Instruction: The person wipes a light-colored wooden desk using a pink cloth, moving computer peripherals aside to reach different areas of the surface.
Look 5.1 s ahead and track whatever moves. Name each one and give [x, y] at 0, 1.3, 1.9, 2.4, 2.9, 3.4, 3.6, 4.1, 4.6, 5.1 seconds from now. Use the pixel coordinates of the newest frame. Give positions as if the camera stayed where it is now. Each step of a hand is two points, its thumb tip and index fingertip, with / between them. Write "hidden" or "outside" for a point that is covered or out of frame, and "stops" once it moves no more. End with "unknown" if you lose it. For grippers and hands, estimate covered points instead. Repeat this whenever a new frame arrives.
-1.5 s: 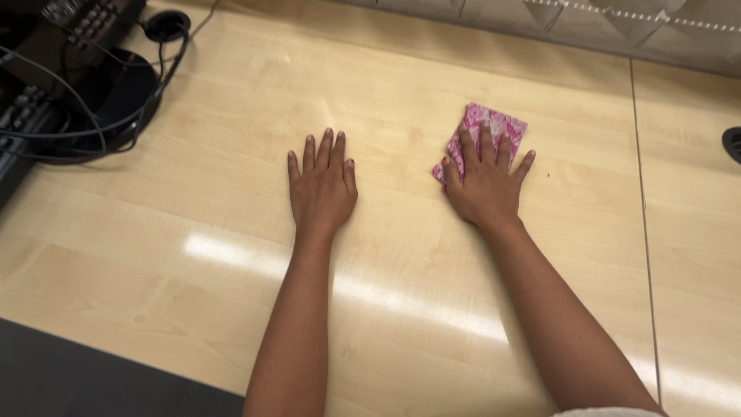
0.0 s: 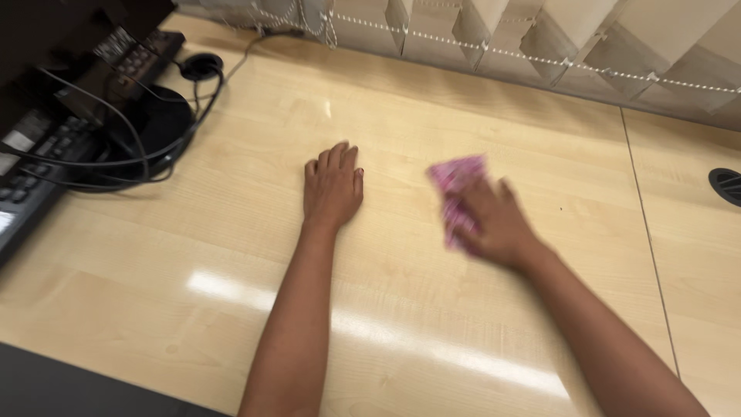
pink patterned cloth: [467, 204] [563, 129] [465, 159] [542, 158] [535, 126] [546, 124] [628, 127] [662, 165] [547, 148] [594, 145]
left hand: [361, 170]/[353, 147] [357, 171]/[351, 149] [367, 165]/[361, 142] [453, 149]/[441, 125] [469, 142]/[453, 118] stops
right hand: [453, 220]/[457, 174] [539, 134]/[559, 104] [452, 174]/[447, 143] [523, 170]/[526, 142] [512, 135]/[522, 110] [530, 134]/[536, 112] [594, 130]/[609, 109] [628, 155]/[661, 139] [534, 155]/[534, 137] [561, 151]/[584, 123]

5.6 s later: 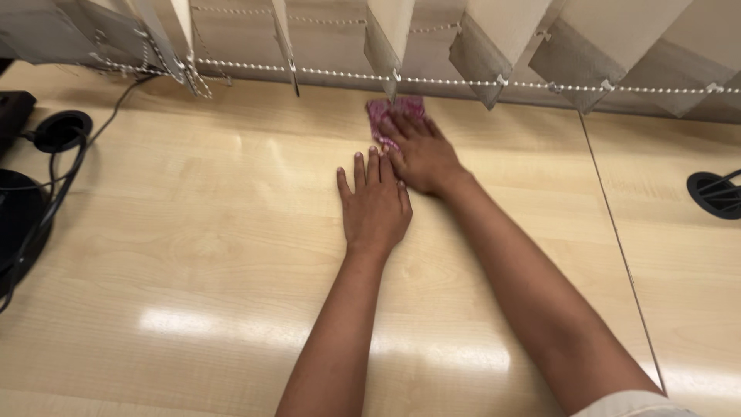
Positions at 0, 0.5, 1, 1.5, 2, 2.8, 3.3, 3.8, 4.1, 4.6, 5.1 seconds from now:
pink patterned cloth: [397, 127] [646, 162] [537, 187] [442, 199] [614, 197] [460, 224] [422, 234] [442, 234] [440, 232] [511, 252] [446, 294]
left hand: [399, 182]/[382, 151] [396, 186]/[378, 158] [391, 184]/[386, 163] [404, 199]/[376, 170] [398, 226]/[380, 185] [409, 217]/[389, 186] [404, 209]/[387, 178] [397, 207]/[387, 182] [398, 214]/[384, 186] [405, 225]/[389, 200] [389, 225]/[383, 204]
right hand: [390, 146]/[388, 115] [613, 158]/[636, 139] [500, 193]/[527, 159] [410, 218]/[413, 179] [574, 202]/[600, 167] [456, 240]/[449, 196] [400, 263]/[412, 201] [395, 227]/[398, 186] [416, 223]/[407, 195] [487, 232]/[490, 200] [398, 283]/[400, 240]

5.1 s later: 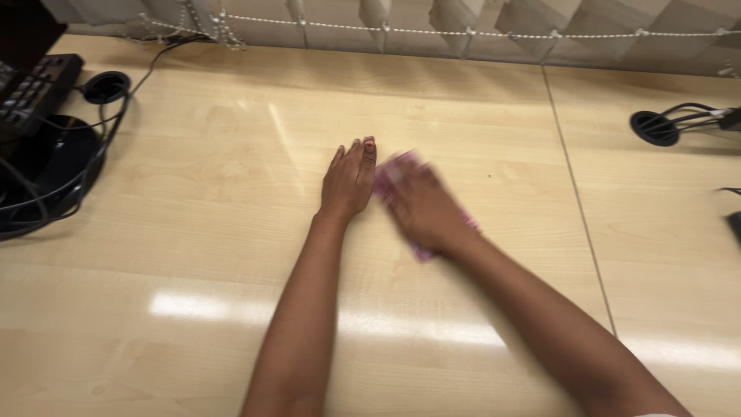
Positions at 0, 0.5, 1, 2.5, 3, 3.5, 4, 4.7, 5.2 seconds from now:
pink patterned cloth: [423, 205] [550, 168] [587, 152] [552, 132] [573, 157] [431, 198] [613, 170] [480, 159] [480, 138]
left hand: [373, 145]/[370, 140] [402, 165]/[370, 141] [398, 176]/[367, 145] [399, 175]/[370, 143] [400, 172]/[369, 143] [398, 163]/[370, 143] [399, 164]/[370, 142] [484, 173]/[459, 144] [529, 130]/[503, 96]
right hand: [381, 193]/[384, 164] [528, 141]/[524, 126] [570, 132]/[560, 117] [537, 113]/[535, 96] [551, 138]/[567, 117] [392, 193]/[397, 158] [597, 142]/[610, 129] [532, 108]/[540, 88] [566, 129]/[556, 113]

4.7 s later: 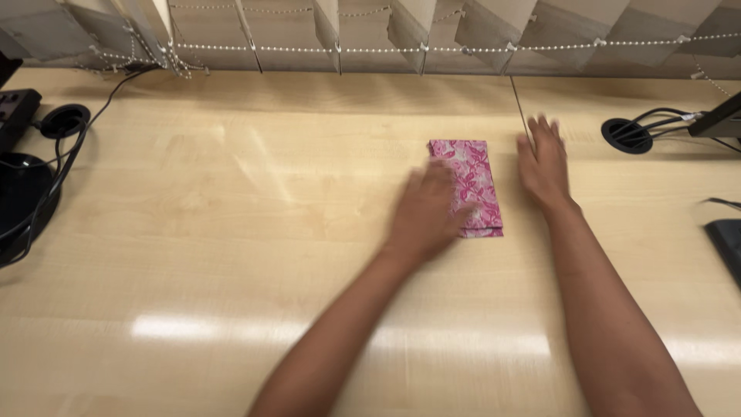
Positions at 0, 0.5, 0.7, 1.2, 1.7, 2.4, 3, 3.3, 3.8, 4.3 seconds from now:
pink patterned cloth: [467, 188] [470, 164] [479, 176] [458, 185] [367, 183] [369, 176] [338, 196] [368, 204] [262, 190] [312, 193]
left hand: [471, 203]/[446, 172] [518, 157]/[493, 122] [512, 178]/[519, 145] [485, 169]/[455, 140] [397, 166]/[367, 138] [402, 161]/[381, 131] [378, 185]/[353, 149] [400, 198]/[384, 161] [297, 166]/[266, 144] [345, 175]/[321, 150]
right hand: [520, 135]/[529, 115] [557, 155]/[547, 138] [550, 155]/[542, 138] [497, 156]/[505, 129] [486, 160]/[494, 135] [497, 154]/[495, 137] [502, 152]/[501, 136] stops

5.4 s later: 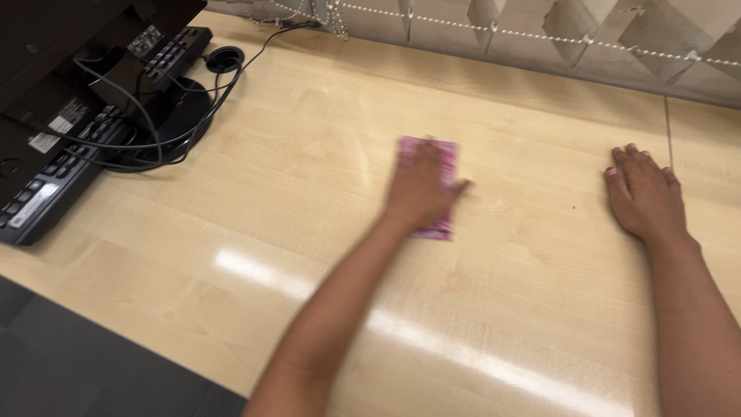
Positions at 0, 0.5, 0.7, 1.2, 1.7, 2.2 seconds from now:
pink patterned cloth: [425, 189] [490, 209] [414, 180] [322, 142] [480, 210] [350, 184]
left hand: [469, 183]/[436, 143] [533, 210]/[513, 168] [452, 171]/[428, 137] [356, 126]/[324, 100] [520, 217]/[500, 168] [387, 172]/[358, 138]
right hand: [612, 170]/[618, 150] [602, 176]/[616, 153] [599, 179]/[614, 152] [581, 185]/[616, 155] stops

